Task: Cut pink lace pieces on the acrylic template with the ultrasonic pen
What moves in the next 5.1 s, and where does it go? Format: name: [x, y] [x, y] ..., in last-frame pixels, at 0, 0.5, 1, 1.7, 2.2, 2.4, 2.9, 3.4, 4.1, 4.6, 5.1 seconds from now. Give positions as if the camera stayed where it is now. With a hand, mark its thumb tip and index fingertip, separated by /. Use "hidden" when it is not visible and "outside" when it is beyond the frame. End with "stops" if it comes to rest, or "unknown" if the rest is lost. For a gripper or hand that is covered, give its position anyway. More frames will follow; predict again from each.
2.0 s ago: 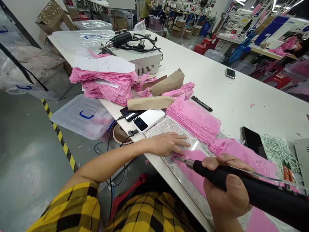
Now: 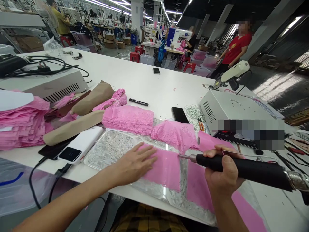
black ultrasonic pen: [246, 169] [250, 168] [249, 167] [254, 171] [257, 175] [259, 176] [254, 175] [250, 174] stops
left hand: [153, 167]/[159, 159] [173, 177]/[178, 165] [173, 176]/[178, 165] [174, 175]/[177, 166] [176, 165]/[180, 164] [175, 149]/[178, 152] [176, 154]/[178, 157] [174, 153]/[182, 157] [177, 154]/[179, 157] [178, 150]/[179, 153] [177, 155]/[177, 157]
right hand: [224, 158]/[223, 152] [223, 154]/[224, 150] [221, 154]/[223, 150] [226, 156]/[227, 152] [230, 158]/[230, 154] [234, 160]/[231, 154] [227, 158]/[224, 153] [222, 157]/[222, 154] stops

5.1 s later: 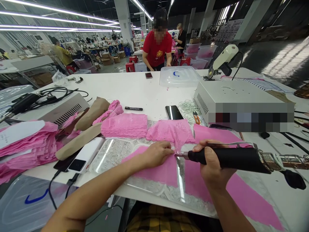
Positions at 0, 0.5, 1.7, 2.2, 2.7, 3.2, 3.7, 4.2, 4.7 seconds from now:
black ultrasonic pen: [232, 159] [234, 158] [229, 157] [225, 157] [222, 157] [222, 158] [210, 156] [212, 156] [214, 156]
left hand: [172, 153]/[174, 155] [173, 176]/[172, 170] [179, 184]/[177, 168] [179, 183]/[177, 168] [178, 183]/[176, 169] [179, 183]/[177, 168] [179, 184]/[176, 169] [179, 184]/[178, 167] [157, 157]/[160, 154]
right hand: [205, 147]/[205, 144] [208, 146]/[211, 144] [208, 148]/[211, 144] [204, 148]/[206, 146] [202, 149]/[203, 148] [204, 150]/[207, 146] [201, 150]/[202, 148] unknown

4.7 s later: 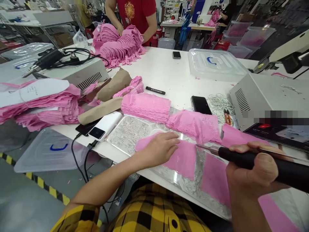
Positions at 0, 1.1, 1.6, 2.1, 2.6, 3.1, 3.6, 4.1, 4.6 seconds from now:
black ultrasonic pen: [266, 166] [288, 171] [284, 168] [292, 172] [287, 171] [288, 171] [280, 170] [279, 167] [257, 156]
left hand: [178, 145]/[181, 143] [193, 171]/[195, 156] [193, 173]/[195, 158] [194, 178]/[196, 160] [194, 179]/[197, 160] [194, 178]/[197, 160] [194, 179]/[197, 160] [195, 180]/[197, 160] [152, 146]/[161, 141]
right hand: [255, 155]/[261, 154] [257, 154]/[261, 150] [254, 153]/[257, 149] [259, 153]/[261, 150] [254, 153]/[258, 149] [255, 154]/[257, 150] [249, 153]/[250, 153] [262, 156]/[264, 151] unknown

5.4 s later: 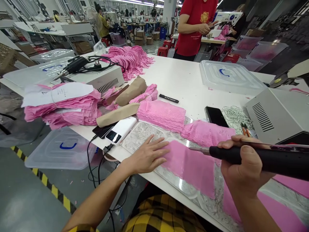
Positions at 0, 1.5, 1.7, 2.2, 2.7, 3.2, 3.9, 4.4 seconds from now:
black ultrasonic pen: [261, 160] [227, 142] [226, 143] [220, 144] [218, 143] [209, 143] [195, 144] [195, 147]
left hand: [165, 161]/[170, 152] [148, 162]/[155, 159] [146, 161]/[154, 158] [145, 164]/[155, 161] [144, 164]/[155, 161] [143, 165]/[154, 162] [142, 166]/[153, 164] [140, 168]/[152, 166]
right hand: [240, 147]/[242, 143] [206, 133]/[208, 133] [209, 133]/[211, 131] [200, 135]/[201, 133] [197, 135]/[198, 133] [188, 137]/[191, 136] [176, 138]/[179, 137] [176, 141]/[178, 139]

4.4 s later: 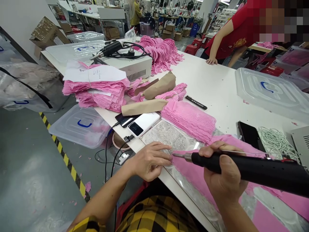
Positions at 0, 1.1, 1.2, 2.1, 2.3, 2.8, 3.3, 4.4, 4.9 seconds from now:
black ultrasonic pen: [251, 169] outside outside outside outside outside outside outside outside
left hand: [159, 167]/[172, 168] [175, 160]/[185, 158] [175, 160]/[185, 158] [173, 159]/[186, 158] [173, 159]/[187, 158] [173, 158]/[186, 157] [177, 160]/[194, 162] outside/[254, 222] outside/[254, 223]
right hand: [220, 154]/[221, 151] [283, 165]/[282, 164] [284, 166]/[283, 164] outside outside outside outside outside outside

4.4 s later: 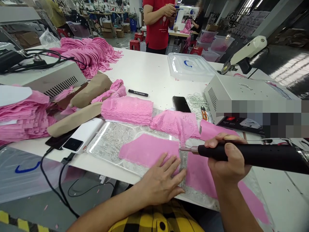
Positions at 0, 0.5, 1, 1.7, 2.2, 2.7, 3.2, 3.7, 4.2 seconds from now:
black ultrasonic pen: [253, 155] [251, 155] [257, 161] [235, 163] [289, 171] [282, 165] [275, 162] [277, 166] [276, 169]
left hand: [186, 192]/[186, 170] [186, 193]/[186, 170] [182, 198]/[185, 181] [184, 203]/[186, 185] [191, 195]/[192, 182] [205, 199]/[202, 179] [205, 199]/[202, 179] [204, 201]/[201, 183] [202, 202]/[200, 186]
right hand: [224, 145]/[225, 141] [221, 145]/[221, 143] [230, 153]/[229, 148] [224, 157]/[225, 154] [269, 161]/[268, 155] [253, 152]/[252, 148] [246, 149]/[247, 145] [254, 155]/[252, 150] [245, 157]/[243, 154]

